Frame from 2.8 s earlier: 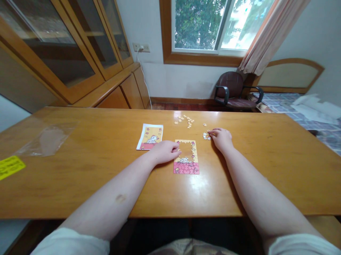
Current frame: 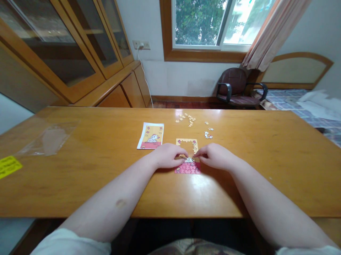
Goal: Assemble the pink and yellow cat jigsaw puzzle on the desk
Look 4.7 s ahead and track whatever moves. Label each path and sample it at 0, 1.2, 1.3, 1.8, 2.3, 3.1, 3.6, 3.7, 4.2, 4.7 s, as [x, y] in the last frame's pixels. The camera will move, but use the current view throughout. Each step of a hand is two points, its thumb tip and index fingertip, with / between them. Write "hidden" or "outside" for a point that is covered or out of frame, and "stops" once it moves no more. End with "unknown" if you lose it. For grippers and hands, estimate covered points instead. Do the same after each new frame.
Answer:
white jigsaw piece with black lines: [206, 135] [206, 135] [206, 135] [206, 135] [206, 136] [204, 138] [204, 140] [204, 140] [199, 143] [191, 155]
left hand: [183, 160]/[188, 159] [185, 166]/[189, 164] [185, 166]/[189, 164] [185, 155]/[187, 155] [184, 153]/[185, 154] [183, 153]/[185, 154] [183, 153]/[185, 154] [183, 153]/[185, 154] [183, 155]/[185, 155] [183, 160]/[183, 157]
right hand: [202, 158]/[194, 159] [200, 161]/[195, 164] [200, 161]/[193, 163] [210, 139]/[207, 140] [205, 137]/[207, 138] [210, 137]/[204, 138] [210, 137]/[204, 138] [207, 137]/[205, 137] [199, 144]/[201, 145] [192, 152]/[194, 155]

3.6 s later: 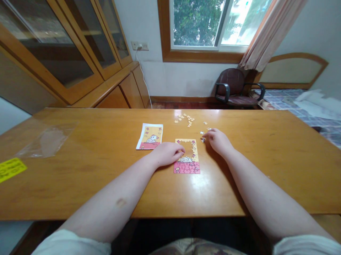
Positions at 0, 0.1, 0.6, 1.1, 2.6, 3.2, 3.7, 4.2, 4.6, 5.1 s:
white jigsaw piece with black lines: [203, 140] [203, 140] [198, 143] [190, 155] [186, 151] stops
left hand: [183, 153]/[184, 154] [183, 153]/[184, 154] [182, 155]/[184, 155] [183, 160]/[182, 157] [183, 158]/[181, 157] [184, 156]/[188, 156] [184, 155]/[187, 154] stops
right hand: [209, 137]/[203, 138] [206, 137]/[204, 137] [198, 144]/[200, 145] [191, 152]/[193, 155] [191, 143]/[192, 145] [196, 138]/[197, 143] [196, 139]/[197, 143] [193, 147]/[191, 149] [189, 153]/[188, 154] [189, 152]/[187, 154]

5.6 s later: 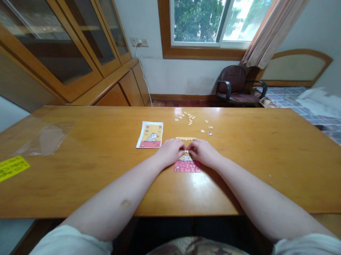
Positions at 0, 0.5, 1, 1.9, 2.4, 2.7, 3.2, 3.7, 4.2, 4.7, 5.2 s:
white jigsaw piece with dark markings: [210, 133] [210, 133] [210, 133] [210, 133] [210, 133] [210, 135] [194, 144] [186, 151] stops
right hand: [191, 151]/[188, 151] [191, 153]/[189, 154] [191, 154]/[189, 155] [198, 143]/[196, 145] [215, 133]/[212, 133] [211, 134]/[210, 135] [196, 143]/[195, 143] [188, 150]/[186, 151] [188, 150]/[186, 150] [190, 147]/[189, 148] [194, 153]/[187, 155]

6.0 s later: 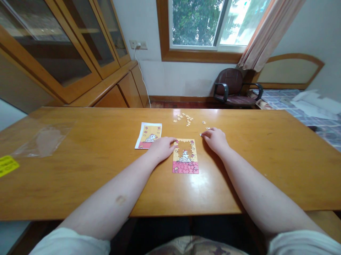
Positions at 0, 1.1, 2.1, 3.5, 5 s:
white and yellow jigsaw piece: [201, 135] [190, 152] [189, 153] stops
left hand: [177, 146]/[176, 141] [182, 152]/[185, 151] [182, 154]/[185, 154] stops
right hand: [204, 135]/[202, 135] [193, 149]/[194, 151] [191, 153]/[195, 155] [191, 154]/[195, 156] [191, 155]/[191, 157]

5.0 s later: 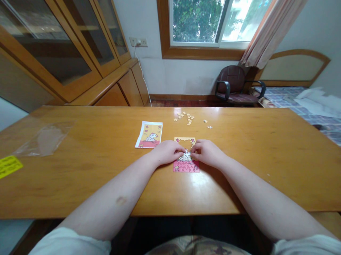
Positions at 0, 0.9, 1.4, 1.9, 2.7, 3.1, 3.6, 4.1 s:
white and orange jigsaw piece: [209, 127] [209, 127] [209, 131] [208, 138] [204, 141] [203, 145] [189, 152] [190, 153]
right hand: [192, 154]/[192, 156] [206, 135]/[206, 134] [213, 131]/[210, 129] [210, 133]/[209, 133] [205, 142]/[205, 141] [204, 146]/[204, 146] [191, 154]/[191, 154] [195, 161]/[192, 157]

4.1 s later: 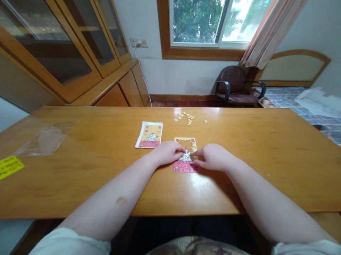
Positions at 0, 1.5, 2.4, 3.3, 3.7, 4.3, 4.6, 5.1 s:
yellow jigsaw piece: [206, 121] [206, 121] [202, 128] [195, 133] [190, 142] [181, 150] stops
left hand: [183, 154]/[186, 153] [183, 154]/[186, 153] [182, 150]/[184, 151] [182, 153]/[186, 153] [178, 143]/[179, 144] [177, 143]/[178, 143] [177, 143]/[178, 144] [180, 150]/[182, 151]
right hand: [195, 162]/[192, 158] [198, 141]/[197, 139] [201, 128]/[201, 128] [197, 134]/[195, 133] [192, 142]/[189, 139] [186, 153]/[181, 154] [188, 175]/[190, 169] [183, 176]/[188, 161]

